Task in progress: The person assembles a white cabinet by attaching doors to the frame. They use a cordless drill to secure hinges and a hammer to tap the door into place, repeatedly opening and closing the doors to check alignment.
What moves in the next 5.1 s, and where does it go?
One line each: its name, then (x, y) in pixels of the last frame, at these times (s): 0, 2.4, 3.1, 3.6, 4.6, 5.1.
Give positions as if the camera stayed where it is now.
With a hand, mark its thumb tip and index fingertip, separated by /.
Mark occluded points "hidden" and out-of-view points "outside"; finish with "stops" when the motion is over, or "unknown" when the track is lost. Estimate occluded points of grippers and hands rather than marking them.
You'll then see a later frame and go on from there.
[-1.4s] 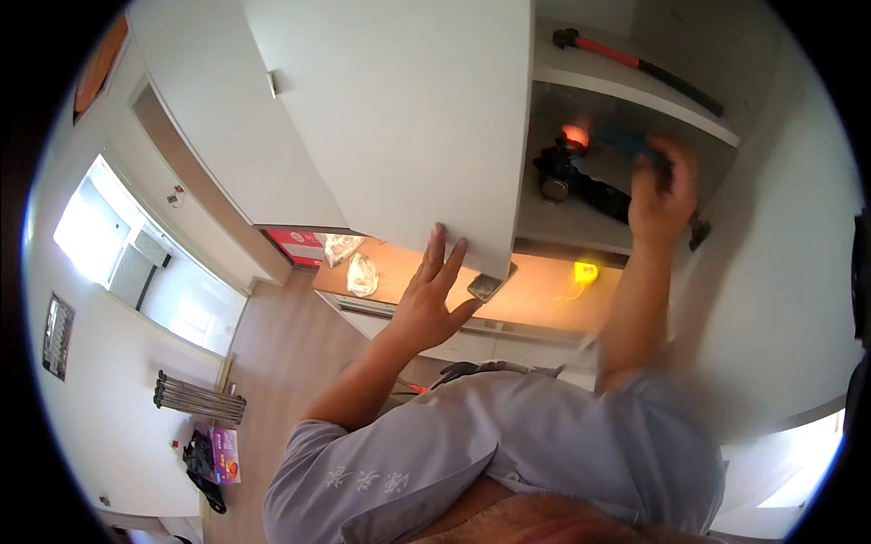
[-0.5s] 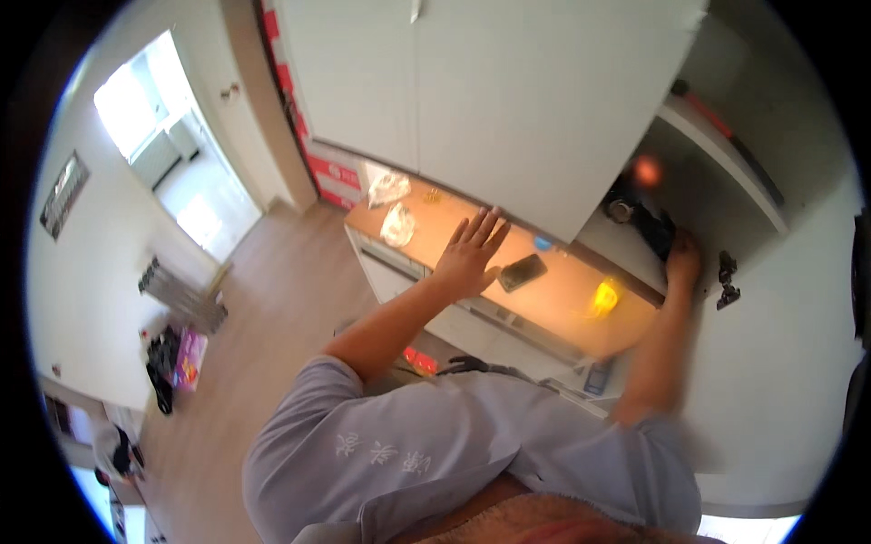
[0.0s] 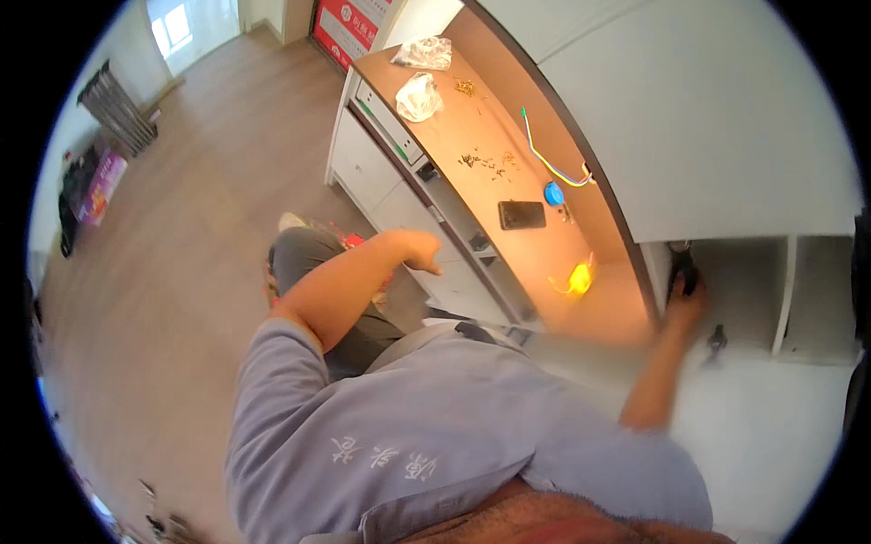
blue and black cordless drill: (683, 265) (689, 270) (682, 225) (712, 278) outside outside
right hand: (685, 274)/(695, 272) (679, 271)/(695, 264) (664, 253)/(682, 242) (673, 287)/(687, 293) outside outside

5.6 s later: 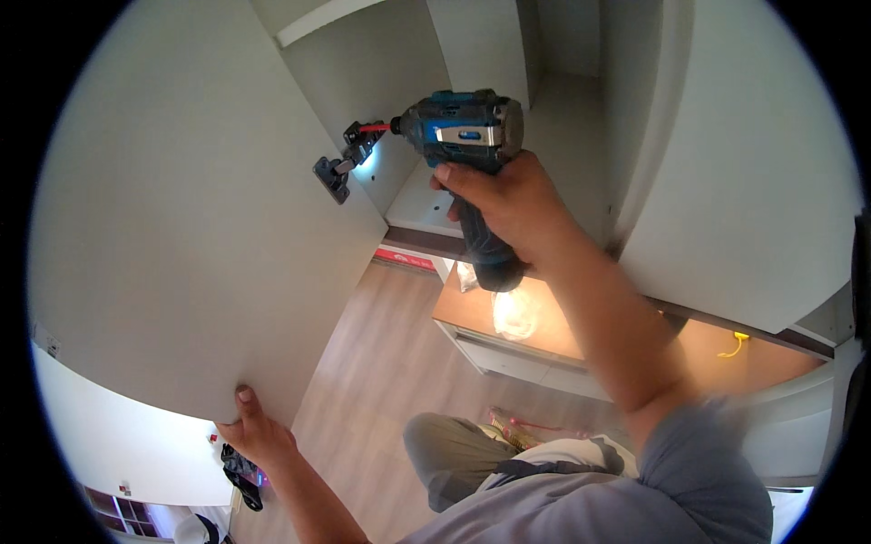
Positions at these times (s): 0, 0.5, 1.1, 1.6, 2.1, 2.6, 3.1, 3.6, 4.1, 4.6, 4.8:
white cabinet door with label tab: (191, 218) (221, 246) (204, 239) (216, 245) (226, 257) (211, 251) (223, 257) (229, 264) (225, 264) (222, 255) (222, 258)
blue and black cordless drill: (470, 156) (476, 152) (480, 159) (469, 151) (464, 148) (490, 185) (472, 182) (465, 190) (476, 184) stops
left hand: (238, 385)/(221, 370) (225, 387)/(214, 378) (237, 385)/(211, 372) (229, 389)/(209, 382) (232, 399)/(212, 391) (234, 387)/(215, 374) (230, 388)/(214, 377) stops
right hand: (438, 174)/(442, 170) (437, 162)/(443, 172) (450, 171)/(454, 173) (437, 163)/(451, 176) (428, 163)/(446, 170) (464, 193)/(461, 188) (442, 188)/(441, 184) (433, 200)/(436, 202) (443, 191)/(445, 191) (451, 186)/(450, 183) (450, 190)/(451, 186)

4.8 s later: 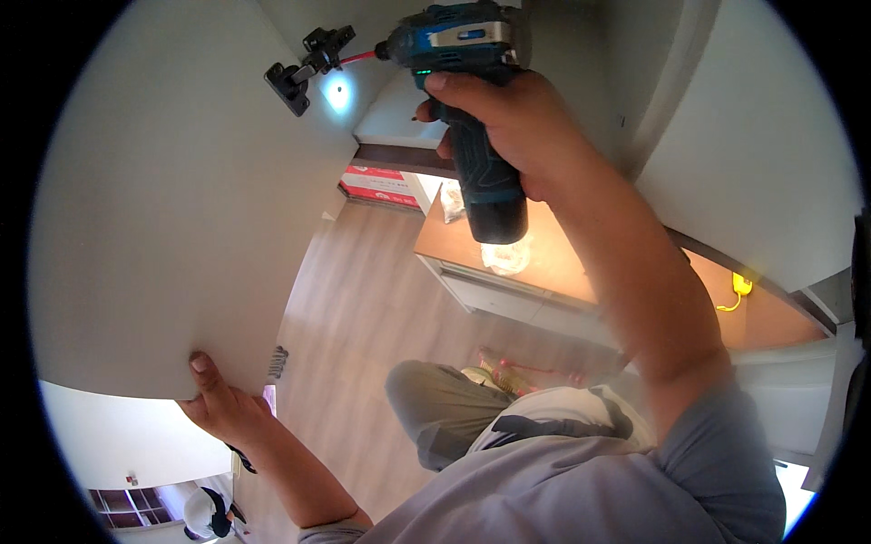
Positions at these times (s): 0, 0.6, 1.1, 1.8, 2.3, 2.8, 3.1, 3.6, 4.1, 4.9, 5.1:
white cabinet door with label tab: (177, 204) (166, 193) (166, 193) (166, 193) (166, 193) (176, 220) (195, 208) (164, 203) (115, 239) outside hidden
blue and black cordless drill: (465, 79) (561, 194) (616, 291) (573, 281) (504, 99) (462, 72) (456, 59) (454, 77) (629, 358) (625, 366) (603, 376)
left hand: (199, 354)/(173, 344) (323, 405)/(270, 367) (397, 276)/(400, 263) (394, 290)/(395, 274) (349, 335)/(355, 316) (226, 387)/(207, 382) (187, 381)/(171, 379) (213, 372)/(198, 362) (476, 376)/(430, 334) (554, 236)/(559, 181) (519, 276)/(507, 230)
right hand: (428, 86)/(430, 88) (551, 214)/(527, 192) (601, 358)/(579, 288) (577, 337)/(554, 290) (499, 87)/(469, 100) (436, 61)/(425, 77) (426, 63)/(428, 77) (431, 87)/(428, 95) (617, 380)/(617, 367) (615, 400)/(618, 374) (600, 407)/(605, 382)

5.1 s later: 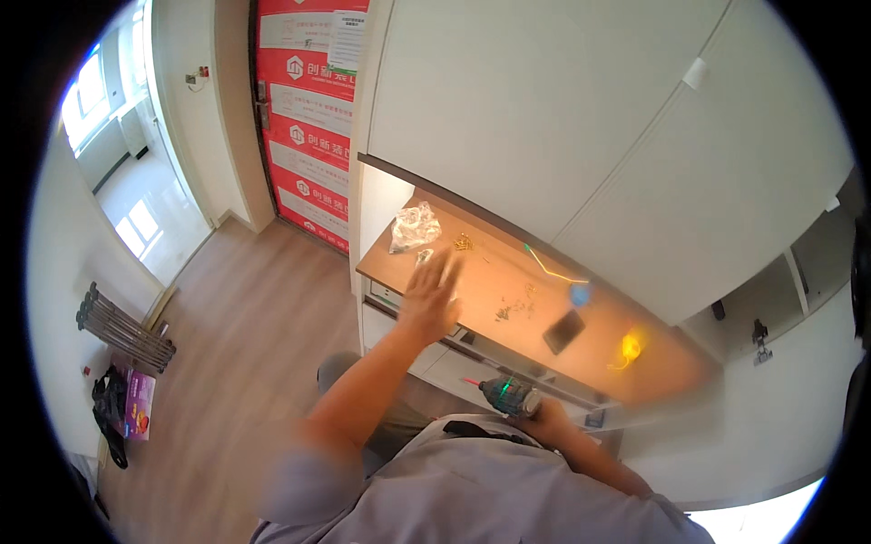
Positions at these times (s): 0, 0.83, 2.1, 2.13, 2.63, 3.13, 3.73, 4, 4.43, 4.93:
blue and black cordless drill: (512, 397) (511, 404) (650, 417) (670, 420) (742, 351) (714, 316) (711, 305) (716, 302) (722, 309) (722, 309)
black-handled screwdriver: (717, 309) (717, 309) (717, 309) (717, 309) (717, 309) (717, 309) (717, 309) (717, 309) (693, 283) (732, 297)
left hand: (454, 302)/(457, 261) (485, 258)/(504, 213) (577, 273)/(592, 224) (579, 276)/(595, 228) (519, 287)/(510, 238) (430, 401)/(413, 386) (399, 409)/(385, 400) (403, 406)/(390, 397) (406, 391)/(396, 379) (555, 118)/(559, 100)
right hand: (509, 423)/(512, 405) (500, 427)/(506, 407) (611, 433)/(619, 403) (627, 434)/(635, 400) (698, 364)/(713, 348) (690, 330)/(702, 301) (684, 318)/(689, 292) (685, 315)/(691, 291) (693, 294)/(697, 289) (727, 299)/(729, 290)

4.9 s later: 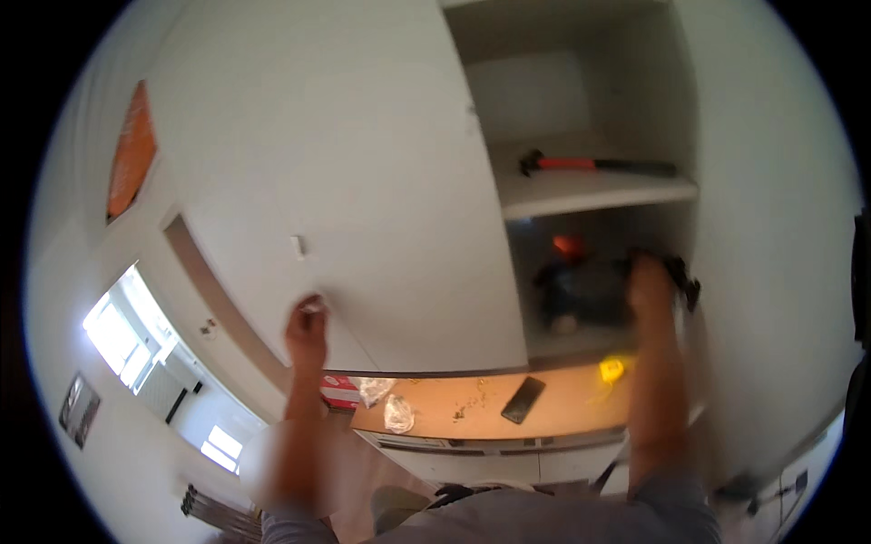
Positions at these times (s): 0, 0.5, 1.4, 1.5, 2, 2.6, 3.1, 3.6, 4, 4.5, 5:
white cabinet door with label tab: (225, 224) (252, 245) (199, 290) (193, 303) (198, 315) (196, 347) (203, 351) (207, 353) (211, 354) (212, 354) (217, 346)
red and black claw hammer: (592, 165) (592, 165) (592, 165) (592, 165) (586, 167) (415, 281) (333, 338) (333, 310) (333, 305) (331, 291) (332, 309)
black-handled screwdriver: (637, 261) (647, 374) (640, 291) (628, 284) (584, 288) hidden hidden hidden hidden hidden hidden
left hand: (319, 311)/(316, 298) (293, 246)/(288, 260) (178, 358)/(162, 346) (169, 376)/(161, 368) (188, 401)/(184, 401) (218, 423)/(209, 416) (222, 421)/(215, 414) stops
right hand: (635, 266)/(634, 256) (649, 388)/(658, 378) (655, 311)/(650, 290) (643, 294)/(636, 276) (625, 164)/(619, 143) (700, 157)/(709, 135) (323, 357)/(333, 361) (330, 324)/(322, 309) (332, 318)/(322, 303) (327, 308)/(321, 296) (326, 338)/(326, 332)

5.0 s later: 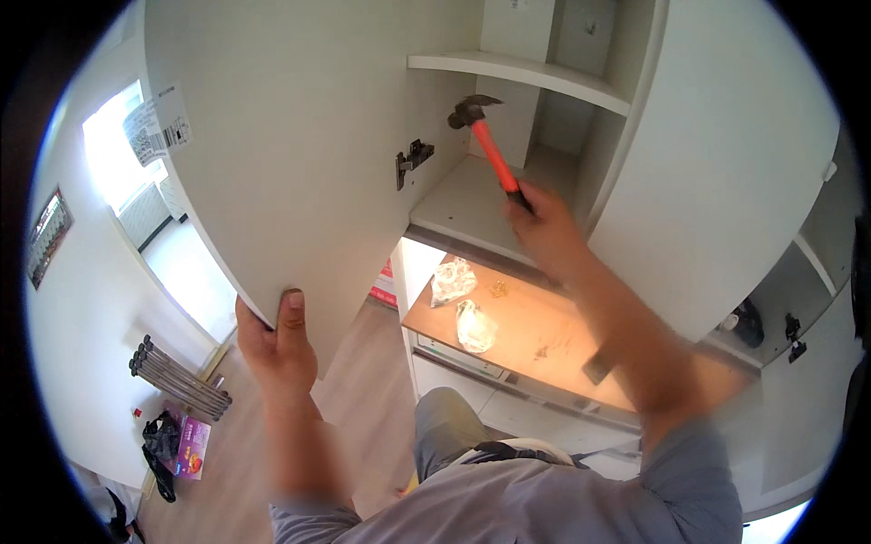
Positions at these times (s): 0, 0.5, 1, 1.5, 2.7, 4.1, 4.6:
white cabinet door with label tab: (286, 156) (503, 122) (502, 132) (517, 10) stops
red and black claw hammer: (504, 174) (637, 379) (668, 407) (644, 412) (570, 480) hidden hidden
left hand: (292, 291)/(268, 265) (531, 342)/(513, 292) (567, 279)/(566, 242) (518, 324)/(505, 285) (542, 313)/(552, 275) (445, 246)/(400, 220) (445, 302)/(411, 276)
right hand: (510, 210)/(507, 201) (620, 403)/(619, 379) (651, 411)/(645, 405) (623, 424)/(625, 403) (568, 492)/(575, 488) (584, 441)/(588, 438) (577, 449)/(581, 444)

